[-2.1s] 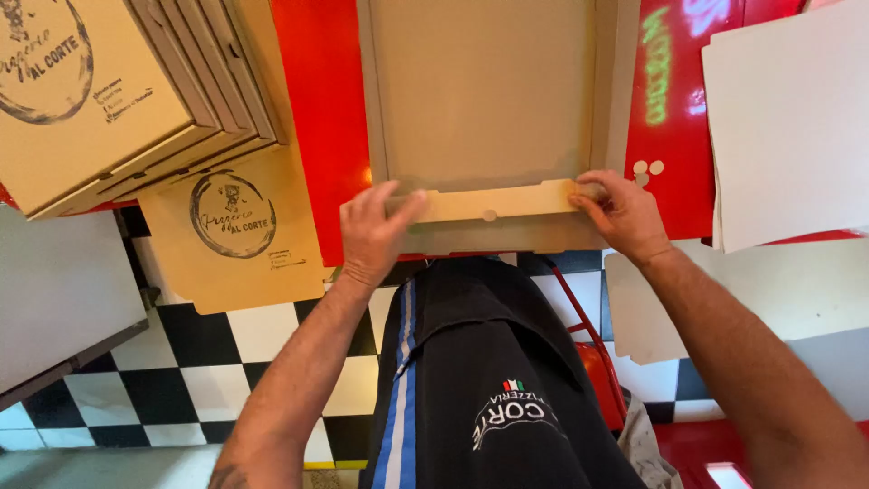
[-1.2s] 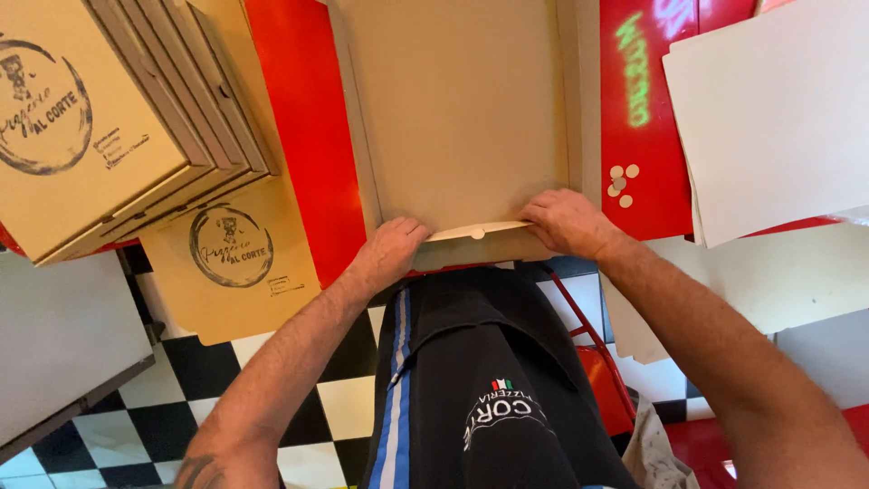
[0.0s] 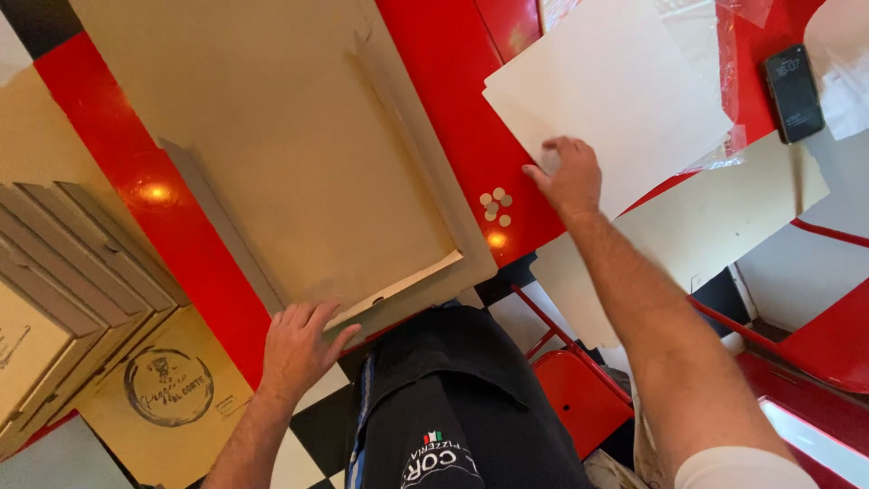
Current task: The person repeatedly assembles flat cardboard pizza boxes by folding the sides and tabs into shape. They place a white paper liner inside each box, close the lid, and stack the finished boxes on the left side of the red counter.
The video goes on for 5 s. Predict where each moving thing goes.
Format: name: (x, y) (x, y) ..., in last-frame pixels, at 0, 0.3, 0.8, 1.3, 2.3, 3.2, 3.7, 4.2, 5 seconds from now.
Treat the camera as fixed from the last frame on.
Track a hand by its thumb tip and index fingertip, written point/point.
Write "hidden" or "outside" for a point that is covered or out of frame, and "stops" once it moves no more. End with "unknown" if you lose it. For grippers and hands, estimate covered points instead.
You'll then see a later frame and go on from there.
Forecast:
brown cardboard pizza box: (299, 163) (270, 151) (271, 121) stops
white paper liner sheet: (611, 106) (595, 106) (603, 121) (601, 120) (610, 128) (623, 135) (608, 138) (601, 141) (469, 128)
left hand: (355, 332)/(336, 302) (372, 333)/(359, 309) (471, 290)/(469, 263) (593, 235)/(590, 211) (607, 236)/(587, 230) (601, 239)/(588, 234) (604, 241)/(582, 234) (598, 243)/(583, 236) (315, 234)/(294, 209)
right hand: (528, 166)/(550, 157) (522, 174)/(530, 148) (537, 191)/(534, 180) (609, 240)/(605, 239) (597, 234)/(590, 237) (607, 230)/(595, 232) (594, 236)/(585, 237) (597, 236)/(585, 237) (561, 217)/(537, 204)

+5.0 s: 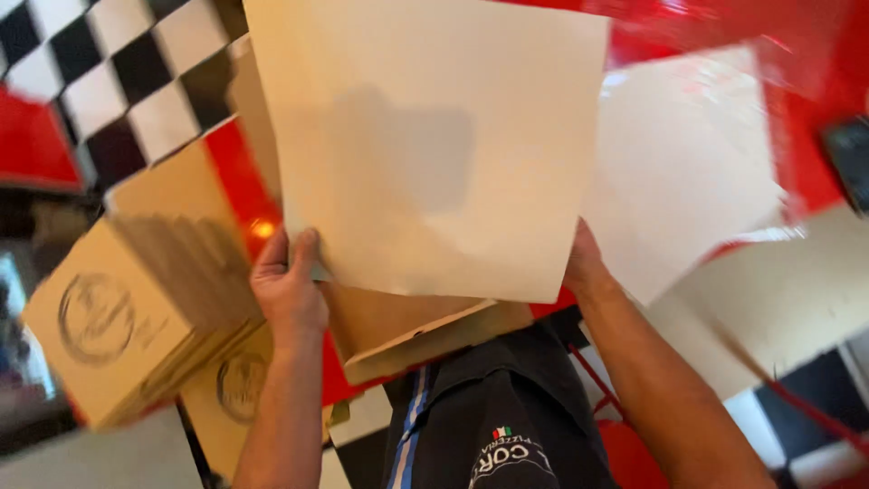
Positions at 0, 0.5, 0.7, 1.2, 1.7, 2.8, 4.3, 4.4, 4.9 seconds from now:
brown cardboard pizza box: (401, 323) (401, 323) (401, 323) (401, 323) (401, 323) (274, 121) (271, 140) (277, 144) (251, 165)
white paper liner sheet: (434, 147) (334, 233) (349, 230) (361, 206) (360, 201) (371, 213) (372, 233) (374, 233) (364, 243)
left hand: (309, 236)/(299, 219) (288, 295)/(293, 296) (306, 293)/(307, 288) (325, 277)/(323, 284) (330, 279)/(321, 290) (272, 172)/(289, 191) (244, 163)/(255, 162) (246, 187)/(268, 176) (273, 207)/(264, 193)
right hand: (553, 219)/(538, 208) (396, 211)/(399, 209) (396, 216)/(399, 215) (416, 178)/(437, 173) (415, 179)/(432, 176) (374, 115)/(392, 110) (390, 70)/(403, 74) (414, 82)/(411, 94) (384, 121)/(378, 93)

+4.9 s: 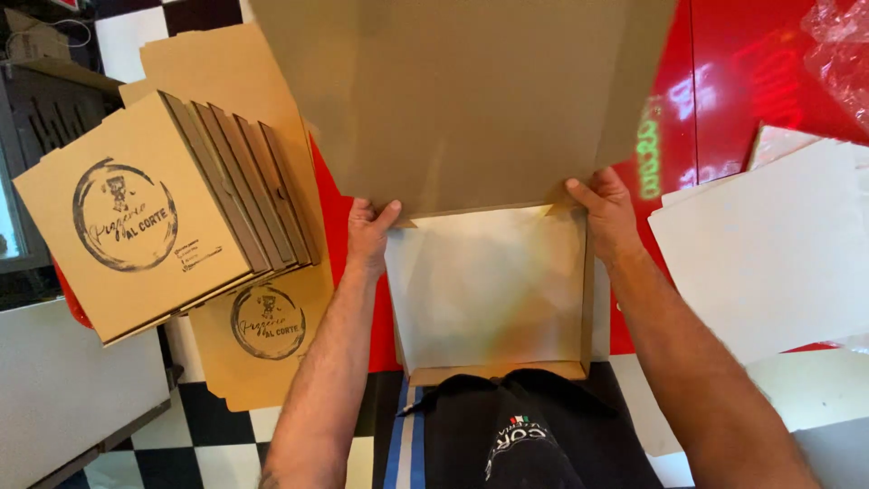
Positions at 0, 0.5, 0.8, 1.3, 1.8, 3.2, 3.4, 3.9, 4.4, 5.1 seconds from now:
brown cardboard pizza box: (482, 197) (505, 314) (504, 257) (514, 316) (490, 324) (482, 244) (489, 245) (483, 239) (450, 231) (81, 259)
left hand: (398, 204)/(387, 180) (375, 218)/(392, 202) (367, 229)/(368, 203) (370, 277)/(365, 253) (371, 388)/(375, 339) (412, 334)/(404, 308) (415, 335)/(408, 311) (417, 316)/(404, 297) (357, 307)/(348, 274) (88, 338)/(82, 318)
right hand: (569, 182)/(576, 152) (607, 196)/(581, 183) (619, 204)/(615, 183) (627, 243)/(623, 222) (596, 379)/(596, 311) (566, 332)/(548, 312) (576, 339)/(564, 309) (559, 320)/(557, 300) (564, 265)/(547, 267) (367, 293)/(369, 277)

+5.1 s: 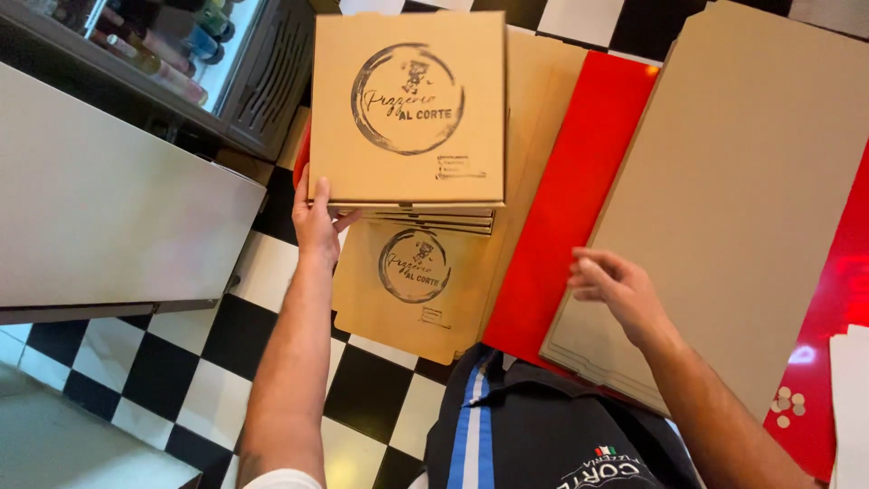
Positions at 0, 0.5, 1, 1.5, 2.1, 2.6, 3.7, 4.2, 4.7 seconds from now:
brown cardboard pizza box: (409, 111) (435, 117) stops
brown cardboard pizza box: (713, 211) (713, 211) (663, 241) (671, 246) (680, 253) (636, 251) (650, 280) (657, 292) (651, 288)
left hand: (324, 178)/(315, 162) (467, 211)/(459, 206) (552, 260)/(529, 237) (553, 246)/(543, 233) (571, 255)/(567, 221) (545, 258)/(554, 222) (548, 309)/(560, 304) (543, 331)/(565, 332) (528, 359)/(568, 333)
right hand: (585, 262)/(574, 253) (724, 366)/(725, 358) (717, 341)/(745, 336) (743, 338)/(754, 330) (756, 342)/(764, 317) (705, 339)/(747, 309) (704, 390)/(701, 376) (706, 413)/(691, 394) (683, 445)/(689, 394)

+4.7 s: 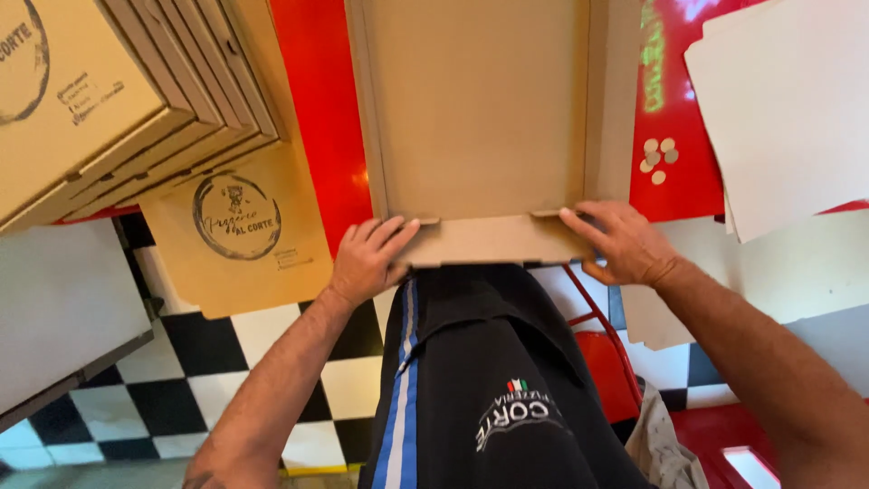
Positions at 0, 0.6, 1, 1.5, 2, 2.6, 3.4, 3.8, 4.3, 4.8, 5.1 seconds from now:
brown cardboard pizza box: (478, 122) (474, 106) (473, 99) (474, 105) (468, 105) (446, 68) (452, 4) stops
white paper liner sheet: (787, 111) (787, 111) (787, 111) (787, 111) (787, 111) (787, 111) (775, 131) (787, 136) (792, 138) (789, 141) outside
left hand: (406, 264)/(418, 220) (428, 232)/(440, 212) (428, 230)/(434, 213) (416, 235)/(413, 227) (404, 238)/(411, 233) (465, 261)/(447, 223) (722, 255)/(722, 230) (722, 255)/(715, 240) (733, 260)/(717, 241) (723, 245)/(717, 242) (807, 154)/(806, 142)
right hand: (584, 261)/(563, 211) (570, 210)/(573, 185) (541, 223)/(537, 210) (536, 225)/(551, 217) (489, 238)/(494, 231) (633, 154)/(637, 173) (732, 254)/(711, 250) (722, 254)/(711, 252) (724, 255)/(714, 255) (727, 258)/(715, 252) (736, 240)/(724, 248)

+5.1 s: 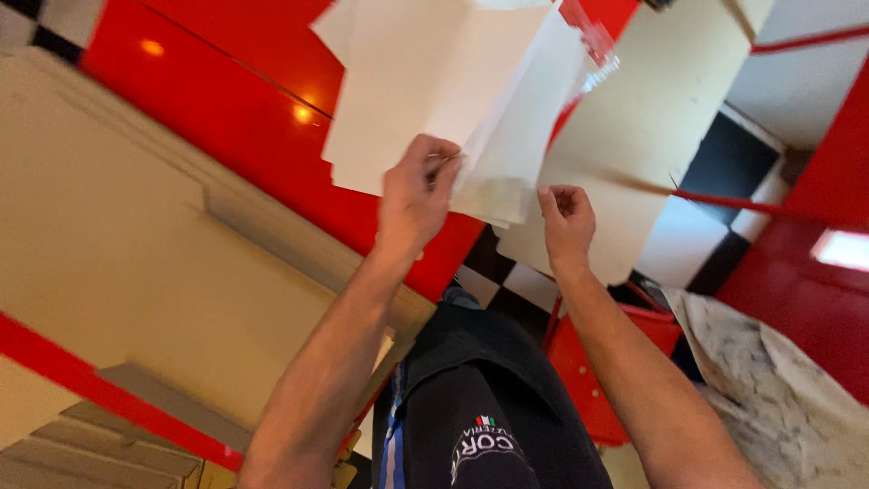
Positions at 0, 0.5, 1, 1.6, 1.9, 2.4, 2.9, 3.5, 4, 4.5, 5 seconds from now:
brown cardboard pizza box: (149, 285) (149, 285) (149, 285) (149, 285) (149, 285) (149, 285) (184, 265) (206, 254) (189, 264) (208, 275) (196, 284)
white paper liner sheet: (428, 95) (157, 327) (166, 366) (235, 333) (237, 329) (225, 339) (222, 340) (222, 340) (231, 347) (250, 347) (257, 343)
left hand: (457, 159)/(452, 145) (85, 437)/(89, 438) (196, 437)/(207, 427) (268, 387)/(272, 392) (279, 380)/(269, 388) (245, 330)/(207, 316) (167, 311)/(188, 313) (129, 278)/(111, 281) (103, 290)/(85, 283) (113, 301)/(127, 289) (189, 332)/(158, 315)
right hand: (543, 189)/(547, 194) (289, 263)/(287, 216) (277, 267)/(281, 265) (314, 252)/(323, 241) (318, 248)/(325, 240) (281, 283)/(270, 272) (217, 214)/(221, 204) (183, 143)/(179, 107) (165, 134)/(168, 103) (184, 142)/(206, 120) (234, 219)/(209, 201)

